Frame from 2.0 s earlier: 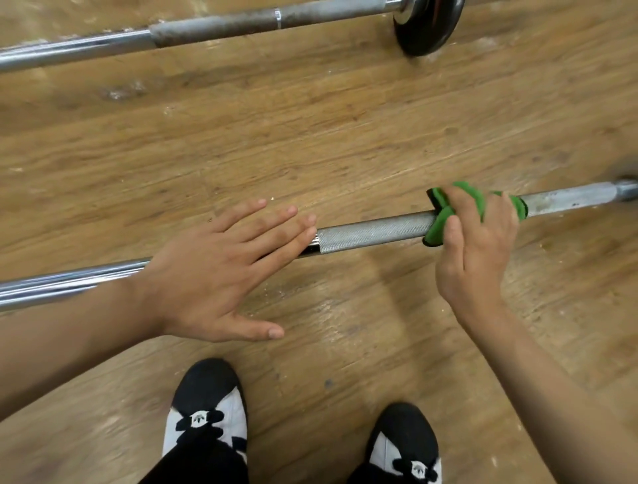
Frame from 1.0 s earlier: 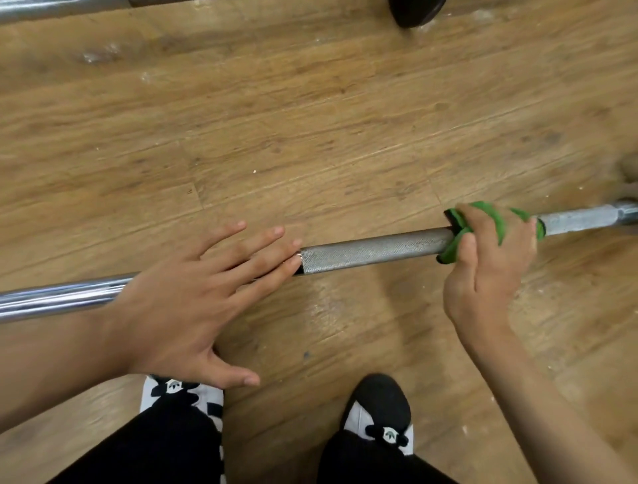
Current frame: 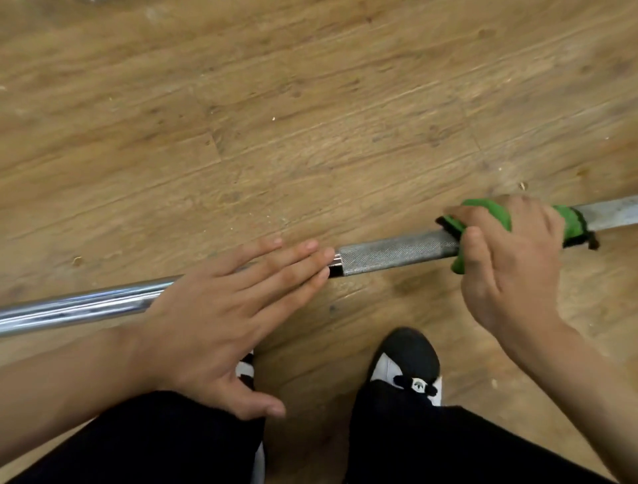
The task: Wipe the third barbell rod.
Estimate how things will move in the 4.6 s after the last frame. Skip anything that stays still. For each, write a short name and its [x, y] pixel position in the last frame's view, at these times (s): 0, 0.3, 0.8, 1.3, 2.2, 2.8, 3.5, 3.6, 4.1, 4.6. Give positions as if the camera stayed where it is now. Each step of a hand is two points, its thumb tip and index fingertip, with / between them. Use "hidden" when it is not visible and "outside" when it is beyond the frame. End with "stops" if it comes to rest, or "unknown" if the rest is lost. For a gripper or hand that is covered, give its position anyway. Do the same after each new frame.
green cleaning cloth: [508, 225] [440, 249] [477, 227] [509, 147] [543, 60] [546, 52] [565, 76] [522, 96] [432, 160] [422, 164]
steel barbell with large black plate: [374, 255] [338, 272] [369, 252] [373, 178] [372, 94] [379, 86] [386, 118] [376, 130] [546, 115] [539, 117]
left hand: [299, 391]/[319, 260] [305, 397]/[321, 271] [302, 336]/[324, 246] [300, 255]/[313, 161] [292, 174]/[296, 80] [293, 176]/[295, 76] [305, 218]/[303, 113] [310, 225]/[305, 123] [291, 255]/[314, 169] [292, 243]/[316, 160]
right hand: [474, 212]/[456, 208] [342, 265]/[342, 243] [410, 244]/[410, 207] [452, 148]/[442, 137] [501, 74]/[509, 40] [504, 61]/[517, 22] [518, 56]/[506, 86] [428, 81]/[432, 97] [393, 213]/[386, 150] [402, 190]/[392, 129]

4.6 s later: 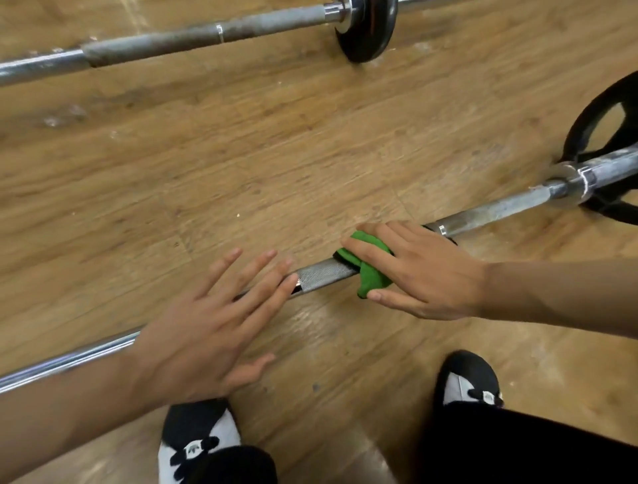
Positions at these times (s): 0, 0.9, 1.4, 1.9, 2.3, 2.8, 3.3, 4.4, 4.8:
green cleaning cloth: [373, 259] [447, 216] [522, 185] [531, 175] [487, 173] [510, 157] [528, 154] [512, 241] [564, 240]
steel barbell with large black plate: [449, 226] [494, 195] [461, 207] [462, 200] [441, 191] [457, 177] [460, 180] [461, 263] [498, 273]
left hand: [273, 342]/[286, 266] [384, 278]/[407, 211] [392, 279]/[418, 210] [390, 275]/[416, 206] [391, 258]/[409, 189] [402, 247]/[405, 175] [408, 265]/[411, 184] [454, 358]/[441, 269] [458, 378]/[449, 291]
right hand: [361, 283]/[344, 231] [451, 235]/[419, 206] [515, 192]/[501, 174] [511, 187]/[504, 164] [470, 179]/[463, 159] [500, 142]/[480, 147] [514, 139]/[491, 150] [499, 246]/[454, 234] [587, 224]/[529, 234]

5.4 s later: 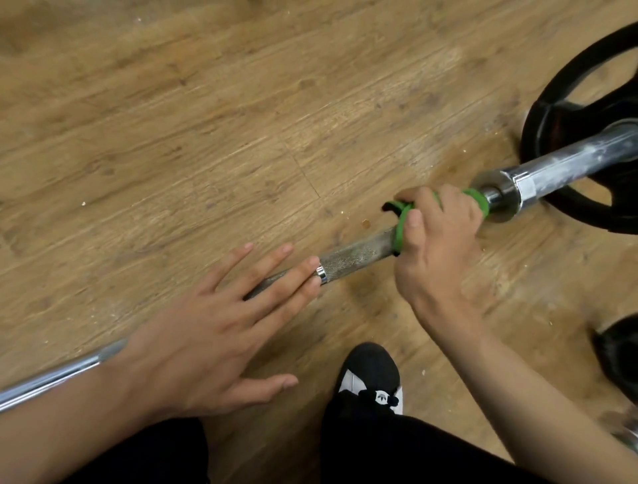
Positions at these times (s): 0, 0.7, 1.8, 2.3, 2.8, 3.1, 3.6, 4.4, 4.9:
green cleaning cloth: [437, 210] [411, 159] [414, 89] [384, 92] [411, 91] [316, 132] [329, 147] [374, 186] [361, 236]
steel barbell with large black plate: [359, 255] [335, 189] [314, 123] [310, 122] [320, 123] [266, 149] [289, 159] [312, 214] [429, 212]
left hand: [296, 362]/[309, 270] [266, 283]/[278, 194] [254, 209]/[254, 121] [255, 206]/[254, 121] [256, 212]/[252, 126] [258, 224]/[252, 130] [267, 249]/[259, 151] [293, 318]/[281, 218] [294, 347]/[302, 262]
right hand: [413, 199]/[394, 202] [389, 171]/[387, 144] [391, 86]/[406, 60] [375, 81]/[383, 69] [401, 74]/[400, 81] [293, 150]/[296, 122] [310, 161]/[314, 131] [307, 206]/[326, 190] [317, 265]/[307, 235]

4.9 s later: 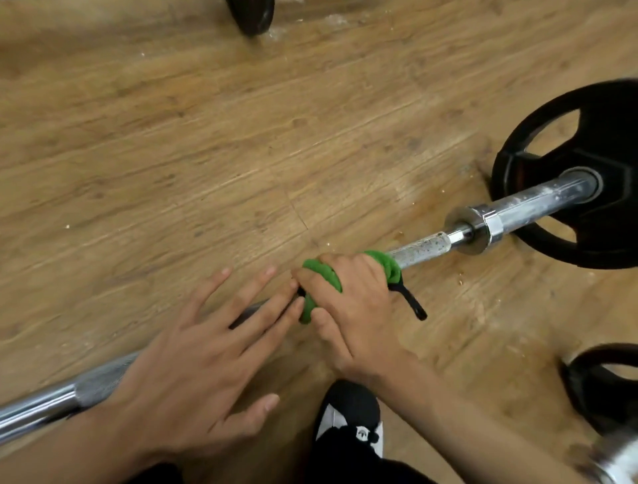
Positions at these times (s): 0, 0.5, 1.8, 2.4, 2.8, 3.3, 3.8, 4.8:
green cleaning cloth: [347, 275] [358, 276] [348, 227] [305, 226] [308, 208] [332, 177] [410, 149] [552, 110]
steel barbell with large black plate: [411, 254] [426, 251] [304, 244] [380, 204] [385, 187] [386, 159] [332, 174] [444, 110]
left hand: [278, 385]/[289, 297] [288, 387]/[291, 300] [259, 319]/[264, 242] [259, 306]/[255, 228] [256, 272]/[252, 203] [250, 250]/[237, 181] [247, 251]/[241, 179] [387, 150]/[368, 105]
right hand: [305, 304]/[295, 271] [330, 306]/[322, 263] [333, 245]/[327, 209] [280, 231]/[283, 217] [266, 223]/[267, 199] [314, 200]/[312, 160] [377, 161]/[385, 139] [558, 94]/[540, 102]

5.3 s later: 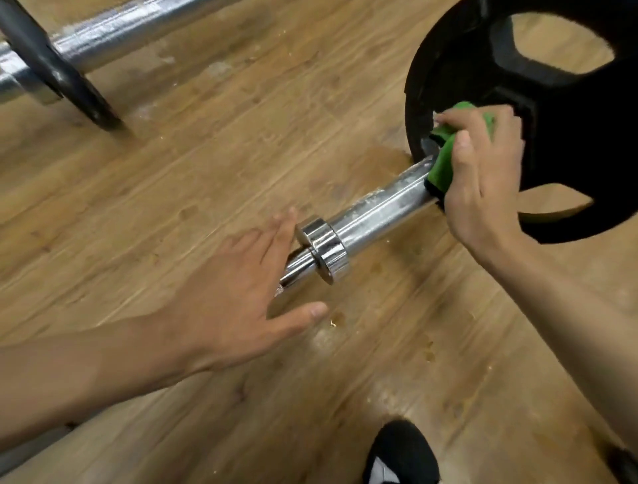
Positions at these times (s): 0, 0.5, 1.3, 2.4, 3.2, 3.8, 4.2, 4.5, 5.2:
green cleaning cloth: [452, 148] [442, 201] [489, 238] [453, 232] [476, 318] [539, 256] [501, 245] [500, 193] [443, 186]
steel barbell with large black plate: [359, 226] [367, 252] [419, 299] [389, 279] [523, 298] [443, 334] [423, 303] [402, 274] [379, 246]
left hand: [328, 302]/[296, 207] [345, 335]/[300, 229] [386, 392]/[349, 275] [365, 353]/[324, 252] [406, 438]/[377, 317] [402, 430]/[373, 308] [384, 387]/[350, 277] [364, 373]/[323, 252] [348, 342]/[305, 225]
right hand: [469, 127]/[446, 118] [384, 187]/[377, 186] [468, 228]/[444, 208] [430, 214]/[410, 232] [415, 329]/[388, 309] [517, 273]/[488, 240] [488, 255]/[474, 225] [513, 196]/[496, 170] [431, 183]/[424, 153]

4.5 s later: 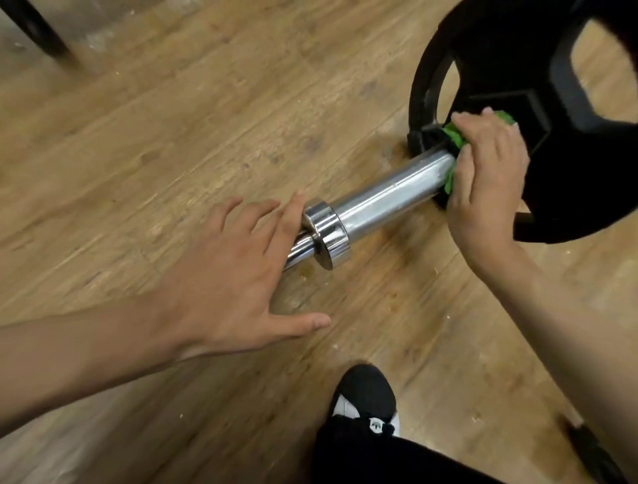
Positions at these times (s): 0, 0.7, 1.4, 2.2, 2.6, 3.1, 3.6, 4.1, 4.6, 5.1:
green cleaning cloth: [467, 140] [414, 129] [475, 169] [484, 204] [466, 183] [441, 104] [402, 72] [387, 98] [411, 148] [425, 195]
steel barbell with large black plate: [369, 210] [348, 183] [395, 243] [413, 267] [391, 243] [353, 162] [318, 123] [317, 142] [357, 185] [374, 220]
left hand: [328, 303]/[292, 190] [313, 273]/[274, 162] [349, 337]/[326, 226] [355, 382]/[349, 254] [349, 340]/[333, 226] [310, 232]/[261, 157] [284, 169]/[240, 110] [294, 196]/[243, 131] [323, 254]/[278, 173] [346, 292]/[303, 206]
right hand: [478, 142]/[464, 117] [402, 124]/[397, 95] [452, 158]/[437, 158] [477, 188]/[465, 188] [465, 181]/[453, 165] [433, 112]/[433, 76] [355, 80]/[345, 74] [346, 119]/[340, 92] [402, 136]/[399, 133] [417, 180]/[408, 176]

